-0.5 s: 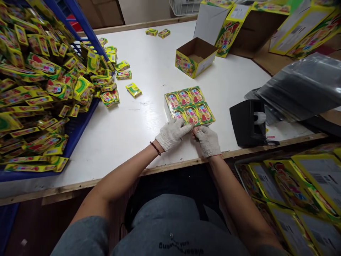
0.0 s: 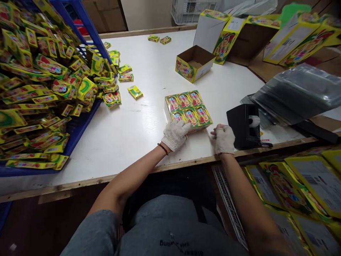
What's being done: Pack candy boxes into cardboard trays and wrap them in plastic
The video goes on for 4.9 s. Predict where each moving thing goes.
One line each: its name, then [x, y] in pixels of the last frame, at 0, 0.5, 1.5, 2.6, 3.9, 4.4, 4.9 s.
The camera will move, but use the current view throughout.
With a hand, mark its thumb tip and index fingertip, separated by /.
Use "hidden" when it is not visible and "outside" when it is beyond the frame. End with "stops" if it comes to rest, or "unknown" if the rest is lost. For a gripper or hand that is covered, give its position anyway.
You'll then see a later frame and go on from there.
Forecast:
plastic-wrapped tray of candy boxes: [188, 111] [182, 118] hidden hidden hidden hidden hidden
open cardboard tray: [195, 64] [195, 64] [195, 64] [183, 126] [176, 141] [187, 144] [185, 148]
blue plastic crate of candy boxes: [48, 85] [48, 85] [48, 85] [48, 85] outside outside [28, 110]
left hand: [184, 130]/[187, 127] [175, 121]/[175, 119] [188, 138]/[185, 137] [150, 120]/[150, 118] outside unknown
right hand: [210, 121]/[213, 128] [195, 117]/[193, 117] [318, 74]/[316, 69] [199, 122]/[204, 123] [165, 122]/[159, 127] [177, 143]/[171, 146] [167, 167]/[160, 156]

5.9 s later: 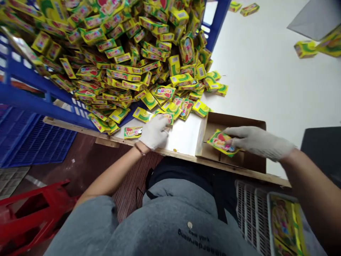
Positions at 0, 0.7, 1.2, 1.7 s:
yellow-green candy box: [222, 143] [211, 153] stops
yellow-green candy box: [165, 118] [214, 122] [214, 136] [211, 140]
yellow-green candy box: hidden [159, 128] [163, 130] [173, 131]
left hand: [168, 128]/[171, 127] [210, 130]/[205, 115] [160, 135]/[165, 131] [172, 137]/[173, 129]
right hand: [227, 140]/[223, 138] [211, 127]/[212, 121] [213, 131]/[213, 131] [208, 132]/[207, 134]

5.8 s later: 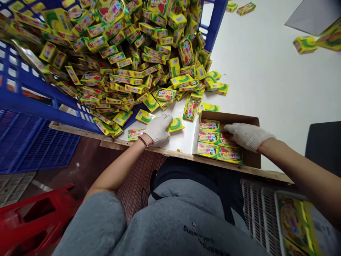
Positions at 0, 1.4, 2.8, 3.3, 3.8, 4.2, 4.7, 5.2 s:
yellow-green candy box: [176, 125] [219, 128] [208, 148] hidden hidden hidden hidden hidden
yellow-green candy box: [191, 109] [191, 109] [194, 103] [199, 125] [204, 149] [201, 147] stops
yellow-green candy box: [135, 134] [135, 134] [135, 134] [154, 132] [184, 129] [211, 136] [201, 134] [201, 134]
yellow-green candy box: [145, 117] [145, 117] [145, 117] [145, 117] [145, 117] [152, 118] [185, 111] [205, 123]
left hand: [167, 131]/[171, 122] [223, 128]/[223, 125] [192, 110]/[190, 105] [151, 135]/[152, 131] [184, 137]/[182, 128] [153, 125]/[156, 116] [178, 115]/[183, 106] [198, 121]/[197, 108]

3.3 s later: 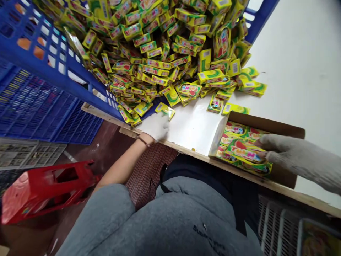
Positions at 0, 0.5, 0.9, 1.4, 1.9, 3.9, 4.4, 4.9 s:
yellow-green candy box: [220, 125] [222, 152] [219, 148] stops
yellow-green candy box: [173, 125] [205, 126] [233, 138] [221, 134] stops
yellow-green candy box: [165, 111] [165, 111] [170, 112] [207, 108] [229, 124] [222, 121] stops
left hand: [167, 128]/[167, 125] [202, 135]/[201, 125] [169, 118]/[174, 110] [199, 112]/[206, 103] [220, 120]/[221, 106] [201, 85]/[202, 75] [252, 104]/[240, 111] [214, 84]/[219, 73]

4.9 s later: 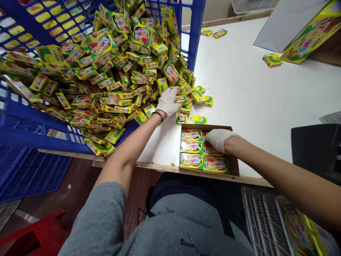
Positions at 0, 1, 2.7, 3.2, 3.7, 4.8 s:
yellow-green candy box: hidden [223, 124] [214, 136] [214, 136] [214, 136] hidden
yellow-green candy box: hidden hidden hidden [208, 103] [192, 158] [190, 161]
yellow-green candy box: hidden hidden hidden [188, 103] [187, 112] [193, 145]
left hand: [178, 105]/[179, 95] [218, 160]/[220, 154] [199, 106]/[197, 109] [180, 98]/[181, 100] [175, 113]/[178, 113] [176, 114]/[178, 112]

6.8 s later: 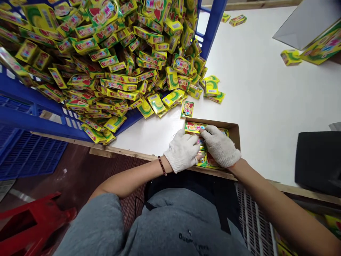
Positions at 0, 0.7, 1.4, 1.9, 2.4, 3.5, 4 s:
yellow-green candy box: [187, 109] [187, 109] [218, 105] [217, 159] hidden [217, 161] [217, 161]
yellow-green candy box: [173, 98] [173, 98] [173, 98] [178, 95] [182, 91] [208, 131] [217, 145]
yellow-green candy box: hidden hidden hidden hidden hidden [178, 92] [195, 98]
left hand: [201, 154]/[193, 149] [186, 117]/[186, 121] [216, 103]/[209, 93] [179, 109]/[178, 104] [180, 94]/[177, 98] [170, 97]/[171, 90] [186, 106]/[188, 100]
right hand: [206, 138]/[198, 135] [210, 135]/[200, 133] [215, 118]/[216, 103] [211, 154]/[214, 157] unknown

